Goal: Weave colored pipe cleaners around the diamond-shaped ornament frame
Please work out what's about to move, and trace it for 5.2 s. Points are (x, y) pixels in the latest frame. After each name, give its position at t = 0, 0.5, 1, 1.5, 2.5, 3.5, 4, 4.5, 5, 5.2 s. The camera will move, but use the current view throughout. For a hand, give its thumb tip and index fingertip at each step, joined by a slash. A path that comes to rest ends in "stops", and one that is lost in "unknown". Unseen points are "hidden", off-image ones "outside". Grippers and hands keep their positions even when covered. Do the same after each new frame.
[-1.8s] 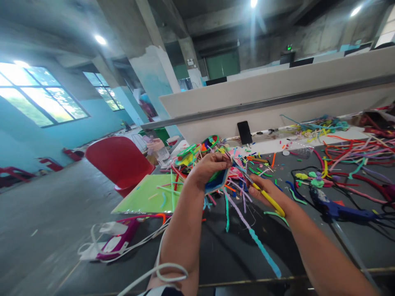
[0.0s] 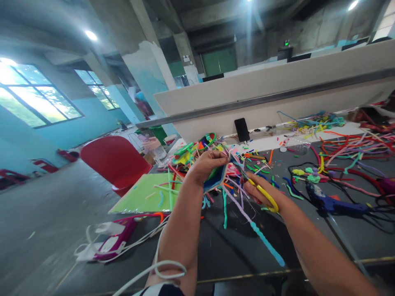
blue and green pipe cleaner diamond ornament with stem: (216, 178) (215, 178) (216, 180) (236, 194) (238, 190) (227, 182) (214, 171) stops
scissors with yellow and red handles: (250, 181) (249, 182) (252, 177) (276, 165) (277, 164) (273, 163) (250, 177) (250, 177) (251, 176) (247, 178)
left hand: (230, 161)/(229, 163) (229, 164)/(226, 164) (230, 167)/(228, 167) (256, 190)/(255, 190) (259, 183)/(256, 184) (244, 166)/(241, 167) (224, 151)/(223, 152) stops
right hand: (245, 185)/(245, 188) (247, 188)/(243, 189) (250, 184)/(244, 181) (261, 176)/(261, 166) (262, 172)/(264, 164) (262, 167)/(261, 163) (243, 188)/(243, 182) (245, 190)/(245, 183) (244, 184)/(241, 178) (242, 187)/(239, 181)

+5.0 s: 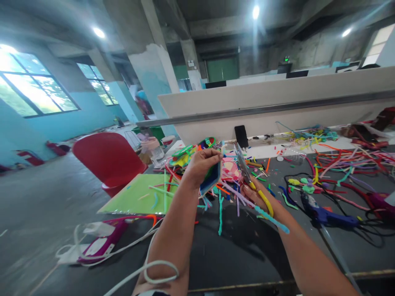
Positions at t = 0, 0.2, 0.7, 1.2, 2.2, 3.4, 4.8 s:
blue and green pipe cleaner diamond ornament with stem: (212, 176) (211, 176) (213, 177) (217, 179) (217, 180) (221, 180) (237, 190)
scissors with yellow and red handles: (250, 183) (246, 184) (246, 185) (246, 185) (245, 185) (247, 184) (268, 174)
left hand: (225, 157)/(223, 156) (224, 157)/(223, 157) (228, 161)/(227, 160) (231, 163)/(230, 163) (230, 165)/(229, 163) (234, 164)/(232, 164) (251, 179)/(253, 180)
right hand: (243, 190)/(239, 184) (240, 192)/(237, 187) (241, 190)/(238, 189) (241, 191)/(239, 190) (236, 193)/(237, 191) (243, 195)/(242, 188) (257, 179)/(257, 174)

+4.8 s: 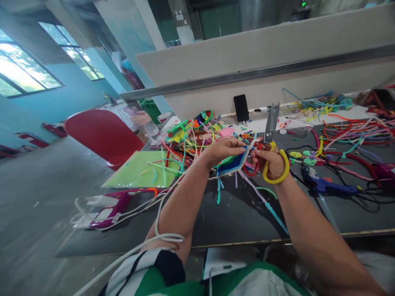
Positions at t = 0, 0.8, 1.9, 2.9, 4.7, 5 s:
blue and green pipe cleaner diamond ornament with stem: (233, 164) (235, 158) (232, 169) (230, 169) (221, 151) (231, 162)
scissors with yellow and red handles: (268, 146) (277, 143) (272, 146) (270, 148) (266, 146) (278, 143)
left hand: (249, 151)/(251, 153) (245, 152)/(242, 154) (254, 156)/(252, 156) (251, 155)/(249, 156) (223, 121)/(221, 124) (242, 137)/(239, 137)
right hand: (256, 151)/(257, 146) (266, 142)/(264, 138) (257, 149)/(262, 143) (256, 151)/(261, 144) (253, 152)/(257, 144) (258, 152)/(267, 133)

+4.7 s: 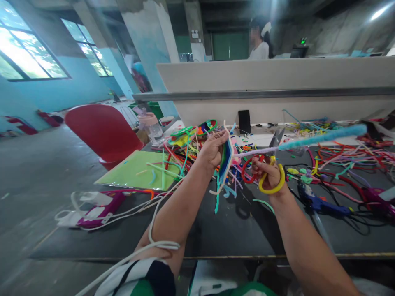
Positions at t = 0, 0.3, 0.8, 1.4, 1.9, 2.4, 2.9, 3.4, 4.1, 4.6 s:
blue and green pipe cleaner diamond ornament with stem: (226, 160) (234, 171) (235, 164) (255, 157) (225, 133) (220, 167) (234, 163) (246, 173) (257, 178) (258, 181)
scissors with yellow and red handles: (268, 160) (281, 158) (278, 158) (286, 165) (279, 162) (273, 158) (306, 209) (287, 211) (291, 211) (293, 215)
left hand: (231, 133)/(229, 135) (246, 149)/(243, 149) (236, 140)/(231, 139) (243, 149)/(246, 134) (237, 135)/(236, 133) (237, 139)/(236, 144) (244, 141)/(241, 146) (258, 147)/(252, 151) (268, 154)/(263, 154) (269, 154)/(265, 153)
right hand: (256, 164)/(260, 157) (262, 164)/(271, 148) (265, 162)/(271, 149) (284, 152)/(285, 153) (271, 162)/(269, 152) (264, 157)/(263, 153) (306, 212)/(284, 202) (276, 209)/(277, 201) (280, 207)/(281, 198) (282, 211)/(283, 202)

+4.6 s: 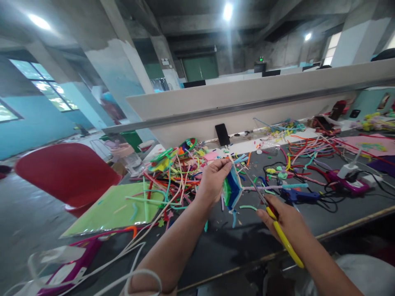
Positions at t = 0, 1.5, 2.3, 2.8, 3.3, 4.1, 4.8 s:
blue and green pipe cleaner diamond ornament with stem: (232, 188) (238, 193) (239, 199) (241, 200) (185, 173) (230, 183) (235, 163)
scissors with yellow and red handles: (270, 211) (268, 193) (264, 191) (264, 195) (276, 176) (249, 211) (249, 211)
left hand: (236, 163)/(234, 163) (243, 167)/(239, 170) (242, 170)/(241, 173) (244, 170)/(241, 173) (197, 161)/(197, 162) (222, 167)/(222, 170) (222, 158)/(221, 159)
right hand: (260, 210)/(262, 202) (261, 199)/(268, 190) (259, 196)/(265, 191) (257, 199)/(265, 196) (263, 183)/(268, 180) (232, 185)/(228, 183) (250, 161)/(243, 161)

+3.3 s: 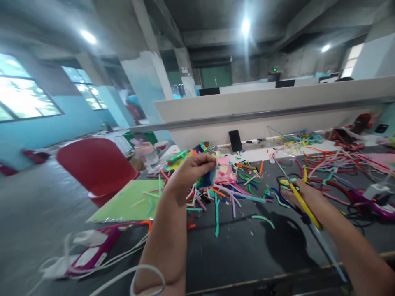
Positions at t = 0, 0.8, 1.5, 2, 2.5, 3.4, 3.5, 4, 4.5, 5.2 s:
blue and green pipe cleaner diamond ornament with stem: (207, 175) (248, 190) (252, 170) (248, 164) (254, 165) stops
scissors with yellow and red handles: (293, 188) (262, 222) stops
left hand: (219, 165)/(218, 166) (243, 173)/(241, 176) (240, 164)/(238, 165) (238, 164)/(235, 166) (242, 168)/(238, 168) (241, 165)/(238, 168) (241, 166)/(239, 170) (239, 165)/(237, 170) (247, 172)/(242, 172) (240, 166)/(238, 168)
right hand: (279, 194)/(284, 191) (249, 192)/(244, 190) (268, 170)/(260, 169) (272, 172)/(268, 170) (273, 167)/(270, 170) (276, 166)/(273, 170) (275, 167)/(272, 170) (270, 169)/(268, 170) stops

